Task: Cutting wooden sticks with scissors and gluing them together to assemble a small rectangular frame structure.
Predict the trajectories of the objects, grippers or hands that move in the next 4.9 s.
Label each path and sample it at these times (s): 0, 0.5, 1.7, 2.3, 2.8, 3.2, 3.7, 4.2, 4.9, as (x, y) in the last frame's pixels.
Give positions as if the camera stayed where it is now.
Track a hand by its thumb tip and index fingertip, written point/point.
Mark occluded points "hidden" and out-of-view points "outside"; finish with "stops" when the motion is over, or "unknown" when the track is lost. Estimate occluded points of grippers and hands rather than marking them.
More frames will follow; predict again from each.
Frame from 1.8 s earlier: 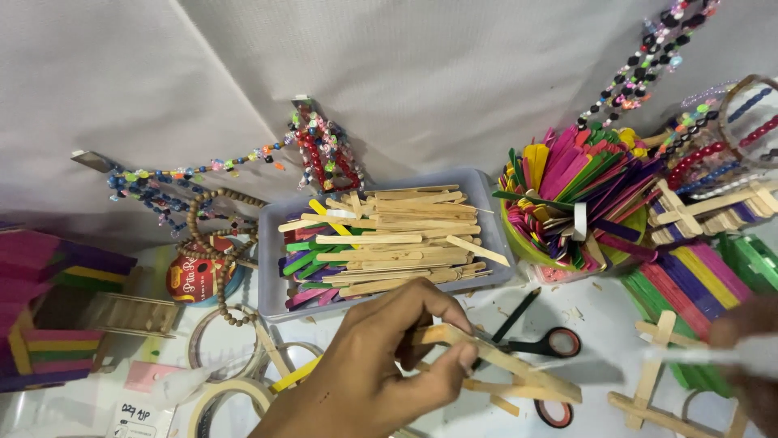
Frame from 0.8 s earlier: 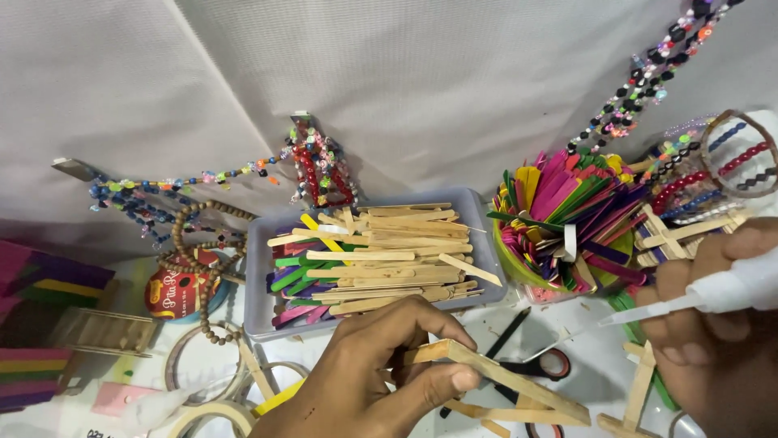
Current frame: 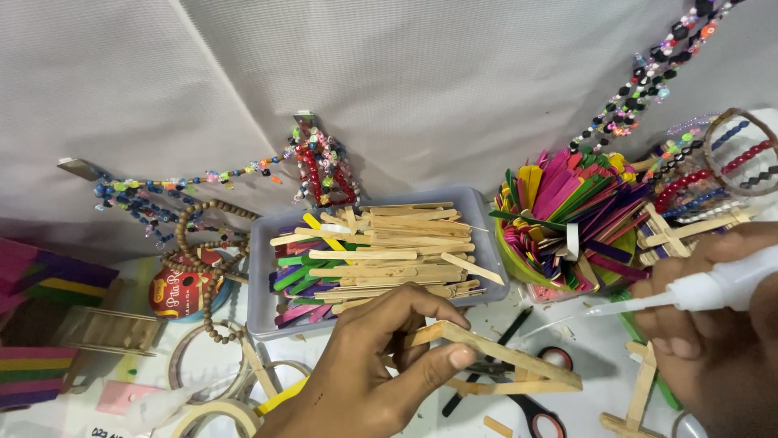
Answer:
rectangular wooden stick frame with corner panels: (496, 361) (501, 374) (502, 366) (502, 370) (503, 368) (503, 369) (503, 372) stops
white glue bottle with long nozzle: (733, 283) (729, 297) (722, 329) (723, 334) (724, 334) (728, 334) (728, 335) stops
left hand: (471, 349)/(462, 334) (477, 366)/(470, 345) (483, 371)/(468, 348) (485, 375)/(471, 351) (480, 377)/(466, 348) (479, 379)/(466, 348) (481, 380)/(466, 352) stops
right hand: (761, 284)/(714, 257) (753, 302)/(712, 264) (740, 331)/(708, 281) (741, 337)/(714, 284) (723, 339)/(719, 286) (720, 342)/(718, 368) (727, 346)/(718, 299) (749, 347)/(708, 305) (745, 338)/(718, 293)

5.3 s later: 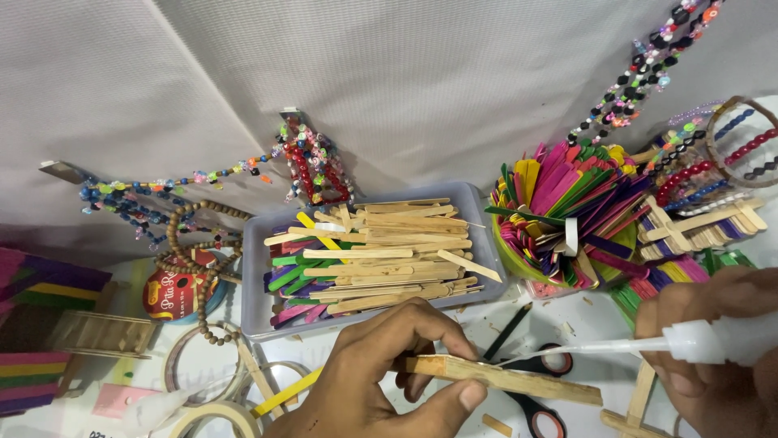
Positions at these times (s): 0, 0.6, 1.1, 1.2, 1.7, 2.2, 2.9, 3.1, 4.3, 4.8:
rectangular wooden stick frame with corner panels: (501, 378) (501, 366) (500, 366) (501, 366) (500, 367) (501, 369) (501, 370) (501, 370) (480, 364) (502, 352)
white glue bottle with long nozzle: (729, 341) (741, 346) (735, 351) (735, 351) (735, 353) (736, 352) (738, 355) (737, 354) outside (663, 300)
left hand: (476, 388)/(464, 357) (476, 392)/(463, 361) (480, 400)/(467, 365) (478, 400)/(466, 365) (477, 398)/(465, 363) (478, 398)/(466, 363) (479, 399)/(467, 364) (478, 399)/(466, 364) outside (481, 407)/outside
right hand: (760, 346)/(717, 288) (694, 369)/(709, 326) (754, 332)/(714, 322) (724, 330)/(698, 365) (760, 348)/(705, 338) (752, 349)/(705, 345) (745, 351)/(698, 382) (745, 343)/(703, 387) outside (655, 316)/(671, 302)

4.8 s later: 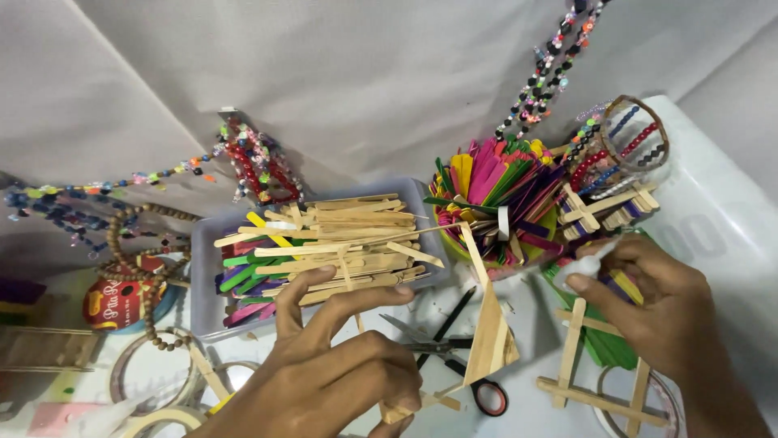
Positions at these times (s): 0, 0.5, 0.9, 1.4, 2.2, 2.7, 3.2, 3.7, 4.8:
rectangular wooden stick frame with corner panels: (425, 319) (410, 292) (409, 292) (443, 306) (460, 281) (451, 294) (573, 298) (486, 349) (452, 307)
white glue bottle with long nozzle: (579, 273) (537, 277) stops
plain wooden craft stick: hidden hidden hidden hidden hidden hidden hidden (339, 234) (354, 363)
left hand: (408, 368)/(393, 407) (373, 358)/(382, 390) (377, 360)/(382, 385) (422, 389)/(414, 406) (222, 334)/(204, 277) (268, 389)/(273, 366) (301, 262)/(297, 259) (308, 241)/(305, 233) (360, 344)/(359, 347)
right hand: (573, 287)/(585, 274) (541, 291)/(550, 267) (545, 298)/(552, 267) (593, 394)/(584, 264) (524, 336)/(521, 283) (503, 368)/(512, 317) (583, 343)/(547, 359) (516, 398)/(505, 377) (482, 373)/(503, 317)

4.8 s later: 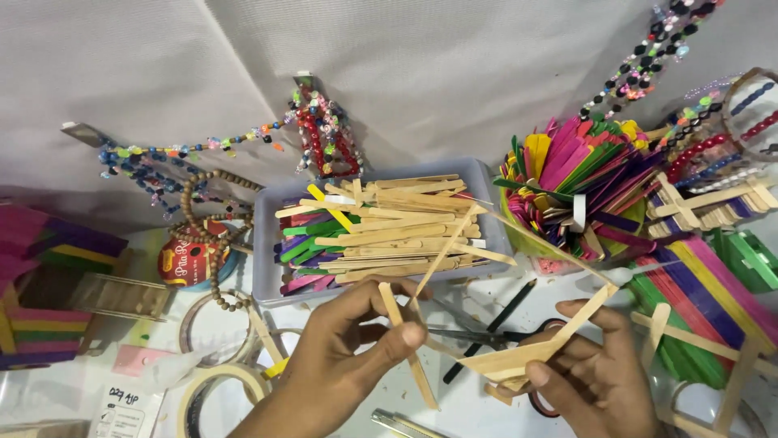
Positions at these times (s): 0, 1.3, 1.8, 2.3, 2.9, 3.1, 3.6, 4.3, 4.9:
rectangular wooden stick frame with corner panels: (511, 298) (545, 317) (486, 294) (431, 238) (530, 311) (524, 305) (530, 305) (611, 353) (607, 335)
white glue bottle with orange sticker: (170, 370) (170, 370) (170, 370) (170, 370) (170, 370) (170, 370) (170, 370) (170, 370) (182, 352)
plain wooden craft stick: (407, 344) (476, 415) (551, 403) (485, 391) (495, 367) (495, 366) (486, 370) (534, 407) (540, 398)
left hand: (415, 326)/(412, 329) (518, 396)/(501, 417) (450, 375)/(404, 384) (367, 331)/(315, 282) (467, 376)/(437, 338) (461, 370)/(437, 333) (461, 369)/(442, 331) (353, 411)/(356, 361) (192, 378)/(185, 340)
right hand: (534, 370)/(562, 313) outside (533, 437)/(521, 403) (509, 411)/(499, 394) (518, 381)/(516, 409) (519, 390)/(502, 387) (523, 392)/(516, 401) (547, 398)/(532, 396) (571, 383)/(554, 378)

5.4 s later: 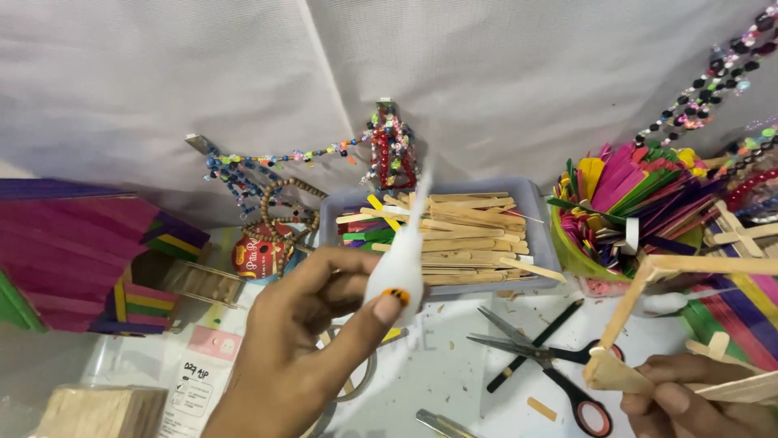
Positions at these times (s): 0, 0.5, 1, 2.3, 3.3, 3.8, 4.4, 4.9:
rectangular wooden stick frame with corner panels: (705, 331) (700, 333) (695, 334) (649, 322) (598, 267) (626, 307) (611, 306) (589, 282)
white glue bottle with orange sticker: (395, 280) (419, 243) (422, 214) hidden hidden hidden hidden hidden
plain wooden craft stick: (638, 383) (630, 382) (622, 381) (591, 387) (577, 409) (582, 384) (572, 376) (553, 367)
left hand: (393, 303)/(393, 277) (405, 257)/(395, 233) (409, 229)/(396, 228) (376, 387)/(366, 356) (519, 336)/(520, 311) (549, 364)/(544, 356) (558, 365)/(548, 362) (537, 339)/(535, 357)
right hand: (662, 388)/(639, 371) (653, 383)/(632, 370) (651, 382)/(624, 370) (622, 388)/(602, 381) (597, 420)/(591, 416) (588, 385)/(589, 395) (585, 378)/(577, 359) (575, 386)/(566, 387)

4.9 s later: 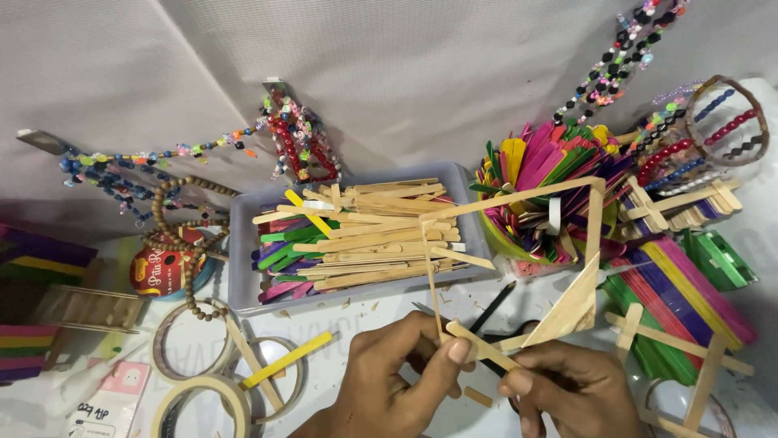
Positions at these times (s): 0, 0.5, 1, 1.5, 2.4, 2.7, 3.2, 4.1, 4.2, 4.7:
rectangular wooden stick frame with corner panels: (513, 274) (528, 283) (520, 281) (537, 295) (534, 287) (545, 301) (546, 302) (550, 305) stops
plain wooden craft stick: (492, 353) (503, 353) (501, 355) (505, 361) (499, 360) (501, 366) stops
left hand: (462, 341)/(464, 358) (472, 353)/(461, 365) (468, 346)/(471, 361) (483, 354)/(478, 368) (475, 354)/(471, 367) (478, 361)/(466, 376) (478, 364)/(466, 373) (483, 365)/(473, 380) stops
right hand: (512, 371)/(505, 371) (522, 359)/(520, 375) (521, 362)/(502, 353) (517, 364)/(498, 364) (516, 367)/(517, 390) (519, 379)/(518, 397) (521, 383)/(514, 371) (521, 383)/(521, 377) (521, 384)/(522, 375) (521, 383)/(526, 395)

